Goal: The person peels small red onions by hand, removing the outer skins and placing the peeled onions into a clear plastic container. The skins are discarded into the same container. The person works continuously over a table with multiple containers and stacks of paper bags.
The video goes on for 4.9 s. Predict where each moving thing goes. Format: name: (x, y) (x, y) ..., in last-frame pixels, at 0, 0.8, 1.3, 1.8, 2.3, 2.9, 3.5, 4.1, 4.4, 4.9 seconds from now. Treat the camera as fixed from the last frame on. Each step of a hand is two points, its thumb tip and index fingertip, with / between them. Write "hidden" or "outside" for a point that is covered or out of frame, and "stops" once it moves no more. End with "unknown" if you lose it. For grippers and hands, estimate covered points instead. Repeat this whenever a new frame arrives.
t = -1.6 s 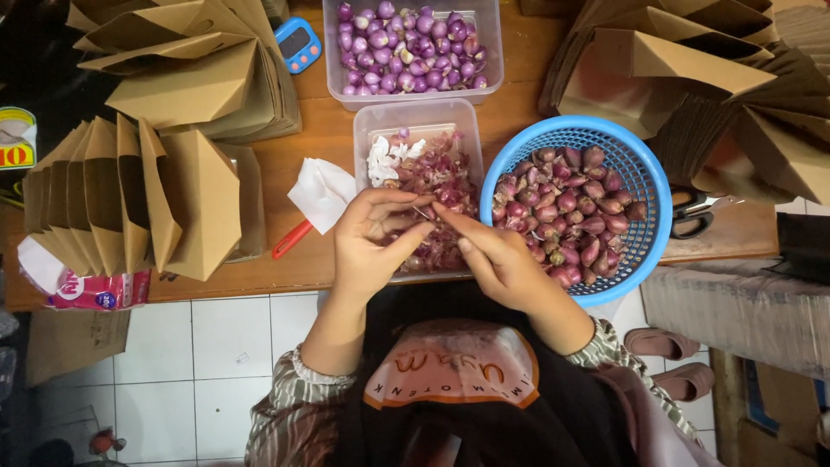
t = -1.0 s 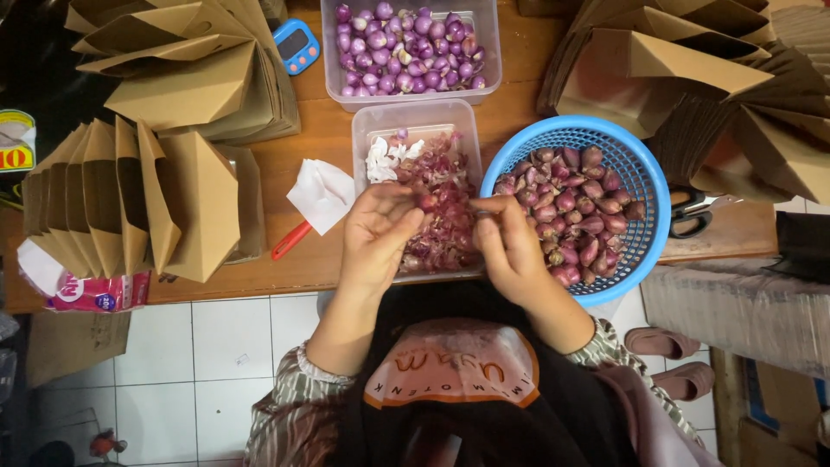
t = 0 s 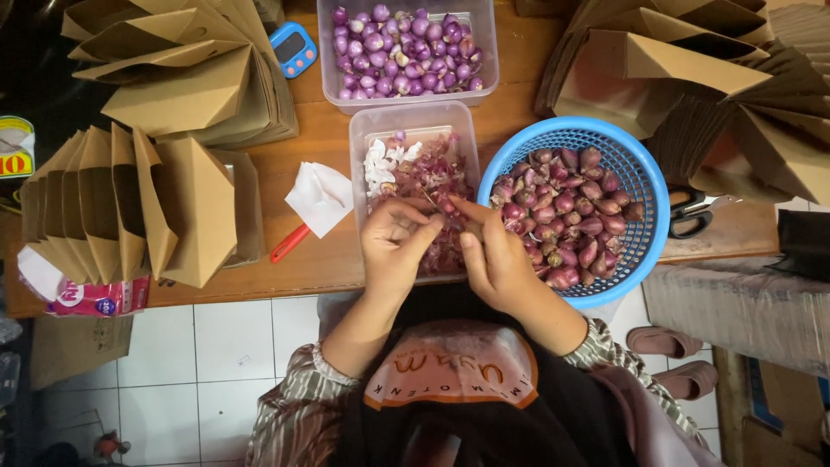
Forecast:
small paring knife: (450, 214) (461, 214) (449, 212) (583, 225) (641, 214) (583, 207) (456, 221) (456, 234) (485, 221) (442, 235)
small red onion: hidden hidden hidden hidden hidden (554, 192) (437, 220) (431, 230) (435, 232) (421, 226)
left hand: (440, 219)/(423, 221) (452, 221)/(434, 230) (448, 225)/(430, 232) (449, 202)/(452, 186) (591, 161)/(591, 161) (554, 211)/(547, 174) (440, 236)/(428, 212) (432, 243)/(430, 212) (432, 245)/(435, 213) (422, 239)/(418, 220)
right hand: (468, 232)/(451, 193) (468, 222)/(460, 193) (468, 226)/(451, 205) (595, 232)/(583, 194) (646, 226)/(647, 191) (604, 227)/(584, 186) (475, 236)/(450, 215) (478, 241)/(453, 220) (507, 229)/(485, 200) (461, 249)/(438, 224)

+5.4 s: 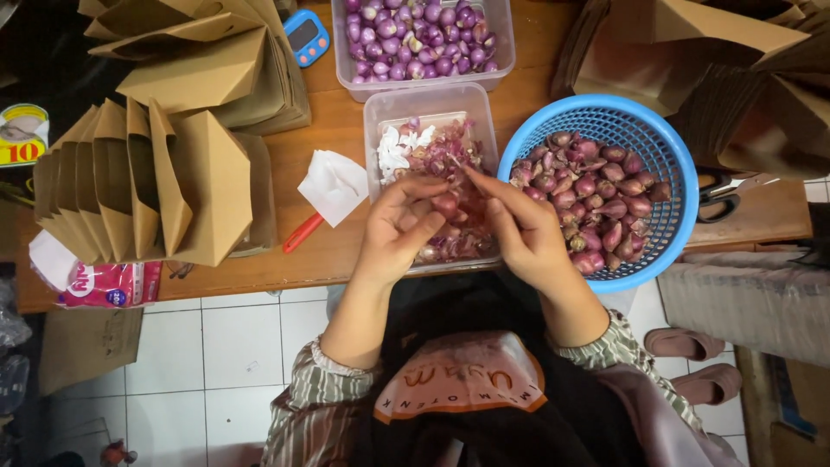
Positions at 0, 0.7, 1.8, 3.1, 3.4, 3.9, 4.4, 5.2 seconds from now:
small paring knife: (477, 188) (494, 178) (451, 200) (449, 201) (452, 196) (452, 189) stops
small red onion: (444, 204) (426, 185) (440, 204) (438, 196) (436, 192) stops
left hand: (444, 216)/(439, 189) (429, 199)/(411, 177) (444, 216)/(429, 198) (438, 206)/(430, 186) stops
right hand: (493, 202)/(469, 177) (507, 186)/(492, 166) (476, 215)/(450, 191) (471, 209)/(444, 178) (475, 211)/(444, 179) (477, 209)/(449, 179) stops

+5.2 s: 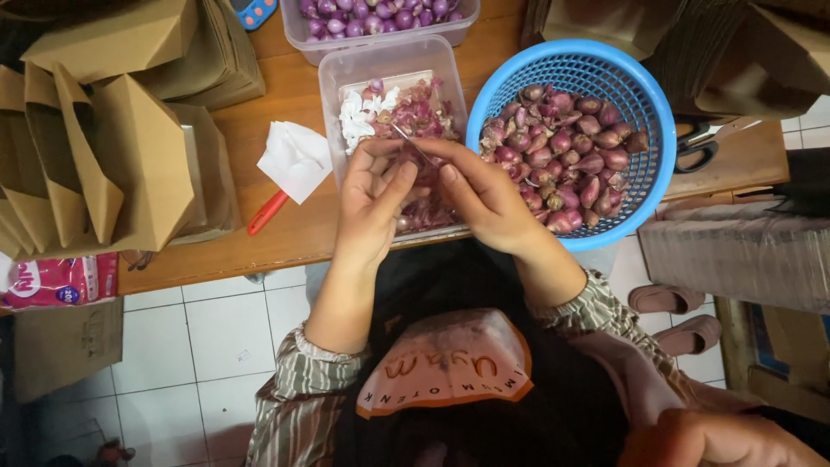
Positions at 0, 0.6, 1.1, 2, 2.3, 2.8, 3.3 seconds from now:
small paring knife: (420, 153) (414, 155) (405, 156) (416, 159) (428, 158) (464, 138) (415, 168)
right hand: (448, 170)/(415, 145) (441, 174)/(410, 141) (437, 179)/(404, 138) (446, 175)/(414, 152) (451, 176)/(421, 155) (485, 154)/(459, 125) (437, 184)/(412, 147)

